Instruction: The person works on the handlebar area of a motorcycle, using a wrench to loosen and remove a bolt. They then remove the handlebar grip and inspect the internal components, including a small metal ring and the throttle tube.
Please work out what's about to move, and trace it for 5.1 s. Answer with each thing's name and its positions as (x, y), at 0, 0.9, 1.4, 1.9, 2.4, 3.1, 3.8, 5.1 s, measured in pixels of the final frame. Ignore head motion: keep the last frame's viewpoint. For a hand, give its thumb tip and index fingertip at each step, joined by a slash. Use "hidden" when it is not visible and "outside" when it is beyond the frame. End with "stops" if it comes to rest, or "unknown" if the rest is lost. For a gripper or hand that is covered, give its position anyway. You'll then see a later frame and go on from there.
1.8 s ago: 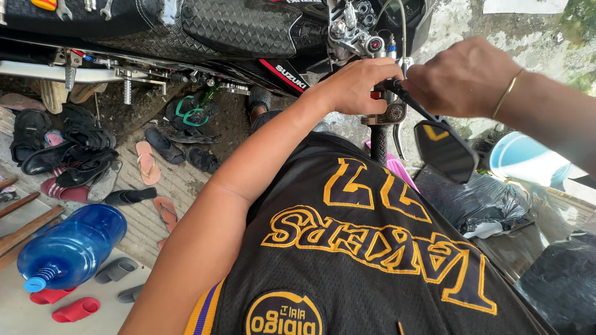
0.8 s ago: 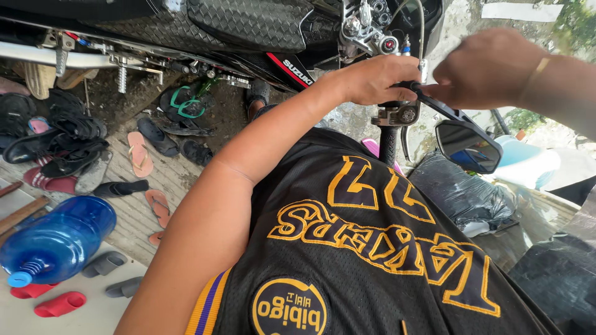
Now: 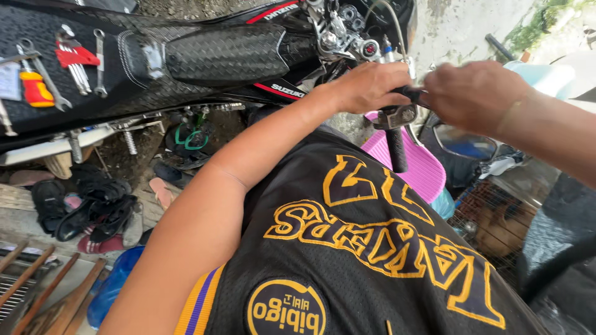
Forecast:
black side mirror with stem: (456, 138) (449, 138) (450, 138) (451, 138) (449, 139) (445, 136) (441, 132) (433, 130)
left hand: (410, 106)/(408, 91) (406, 103)/(408, 88) (407, 105)/(408, 90) (406, 106)/(406, 90) (407, 106)/(407, 90) (404, 106)/(402, 90) (402, 106)/(400, 90) (394, 106)/(395, 90)
right hand: (434, 118)/(441, 93) (435, 106)/(415, 91) (421, 119)/(420, 96) (438, 105)/(429, 94) (432, 110)/(426, 83) (437, 108)/(422, 95) (438, 97)/(432, 91) (429, 99)/(427, 83)

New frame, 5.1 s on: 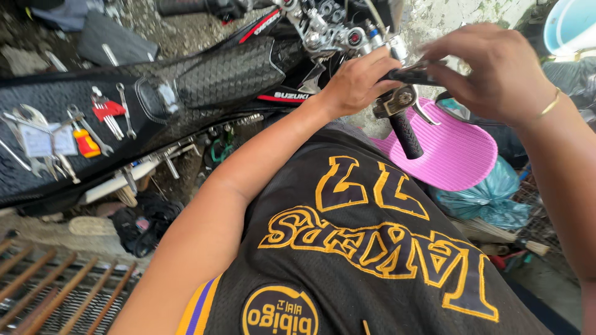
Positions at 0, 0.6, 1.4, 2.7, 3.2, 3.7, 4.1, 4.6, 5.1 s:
black side mirror with stem: (449, 104) (457, 112) hidden hidden (439, 110) (439, 113) (439, 111) (423, 119) (493, 148)
silver hex key: (417, 66) (419, 77) hidden hidden hidden (399, 70) (410, 66) (411, 63) (516, 88)
left hand: (399, 86)/(398, 67) (395, 87)/(398, 69) (396, 88)/(402, 69) (387, 87)/(384, 69) (386, 86)/(385, 69) (383, 81)/(384, 63) (376, 75)/(380, 63) (333, 53)/(341, 51) (440, 102)/(477, 51)
right hand: (432, 73)/(425, 57) (426, 75)/(433, 67) (424, 82)/(411, 54) (392, 98)/(404, 72) (396, 92)/(403, 70) (400, 83)/(404, 65) (401, 78)/(403, 65) (401, 79)/(395, 64) (497, 103)/(480, 92)

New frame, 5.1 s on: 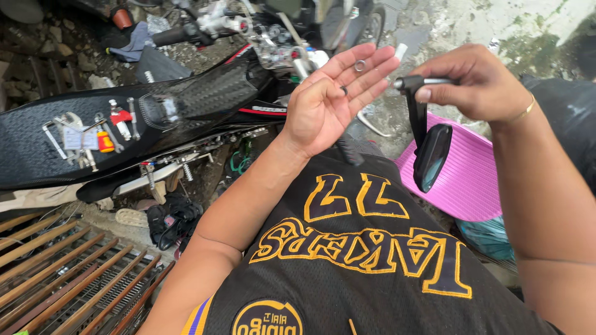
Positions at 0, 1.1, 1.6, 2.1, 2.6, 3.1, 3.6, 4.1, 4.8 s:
black side mirror with stem: (427, 141) (494, 159) (494, 156) (488, 156) (483, 157) (475, 157) (466, 154) (461, 150) (442, 150)
silver hex key: (440, 81) (508, 105) (505, 103) (497, 105) (493, 107) (482, 106) (475, 104) (475, 102) hidden
small silver washer: (359, 66) (427, 97) (438, 97) (450, 100) (448, 100) (437, 98) (438, 89) hidden hidden
small dark nut: (343, 90) (414, 105) hidden hidden hidden (411, 104) (413, 102) hidden hidden
left hand: (343, 94)/(371, 47) (412, 107)/(437, 87) (434, 96)/(453, 88) (444, 104)/(447, 98) (442, 100)/(446, 96) (432, 94)/(434, 90) (436, 94)/(438, 82) (453, 90)/(451, 78) (469, 78)/(464, 73)
right hand: (422, 96)/(410, 87) (486, 116)/(477, 107) (483, 114)/(474, 106) (477, 116)/(467, 107) (474, 114)/(462, 107) (465, 109)/(460, 104) (459, 104)/(463, 99) (457, 100)/(453, 99) (472, 87)/(461, 102)

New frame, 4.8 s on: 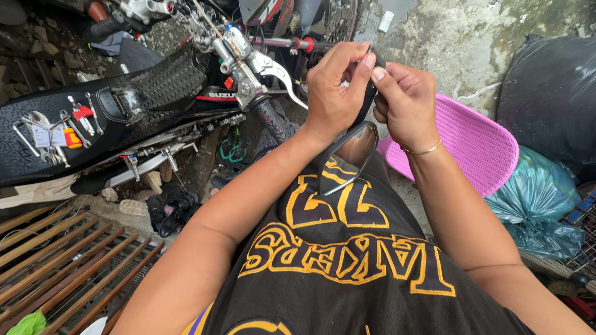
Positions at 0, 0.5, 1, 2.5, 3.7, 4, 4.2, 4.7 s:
black side mirror with stem: (354, 140) (353, 138) (349, 142) (347, 163) (265, 223) (237, 237) (222, 246) (195, 266)
left hand: (370, 59)/(366, 53) (366, 48)/(366, 49) (353, 38)/(359, 51) (393, 102)/(388, 85) (297, 176)/(298, 167) (264, 192)/(260, 189) (244, 203)/(239, 199) (225, 224)/(225, 217)
right hand: (380, 69)/(374, 85) (378, 68)/(370, 74) (376, 71)/(365, 77) (406, 106)/(398, 122) (323, 183)/(329, 182) (291, 197)/(297, 195) (277, 206)/(284, 204) (261, 224)/(269, 220)

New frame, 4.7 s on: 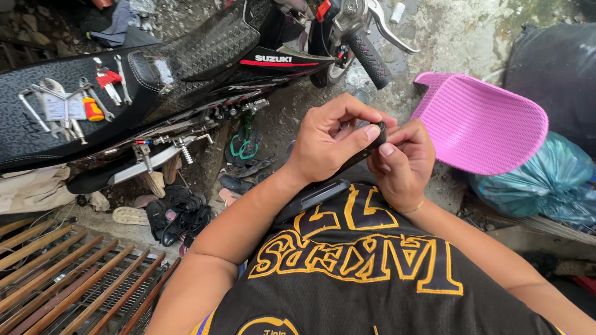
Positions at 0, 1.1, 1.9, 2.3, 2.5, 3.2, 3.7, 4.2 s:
black side mirror with stem: (331, 186) (316, 178) (312, 180) (313, 184) (310, 182) (308, 187) stops
left hand: (375, 128)/(376, 120) (347, 116)/(350, 111) (337, 110)/(340, 115) (339, 114)/(345, 117) (337, 116)/(342, 116) (337, 120)/(343, 118) (338, 124)/(345, 120) (343, 128)/(340, 128)
right hand: (389, 146)/(396, 143) (360, 139)/(368, 115) (353, 141)/(353, 123) (356, 143)/(354, 127) (354, 143)/(352, 126) (353, 146)/(353, 132) (355, 149)/(354, 132) (363, 149)/(368, 145)

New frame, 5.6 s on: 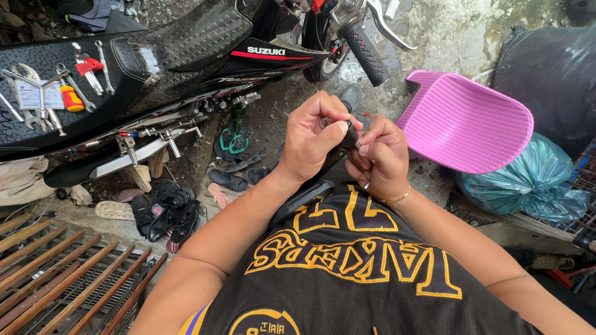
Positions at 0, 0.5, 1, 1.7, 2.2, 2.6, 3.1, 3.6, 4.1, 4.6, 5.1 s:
silver hex key: (363, 167) (359, 151) (358, 161) hidden hidden hidden hidden (362, 166) (364, 168) (370, 163) (359, 136)
left hand: (344, 126)/(339, 125) (347, 126)/(336, 127) (346, 127)/(338, 128) (345, 123)/(345, 116) (348, 123)/(355, 120) (350, 131)/(360, 125) (341, 127)/(362, 128) (347, 126)/(360, 107) (352, 133)/(358, 127) (349, 129)/(352, 124) (343, 117)/(346, 112)
right hand: (365, 147)/(371, 142) (365, 148)/(370, 145) (364, 148)/(369, 145) (363, 147)/(367, 146) (366, 147)/(371, 144) (367, 150)/(373, 148) (367, 149)/(371, 147) (369, 147)/(374, 144) (370, 150)/(375, 148) (373, 146)/(369, 144) (360, 137)/(361, 130)

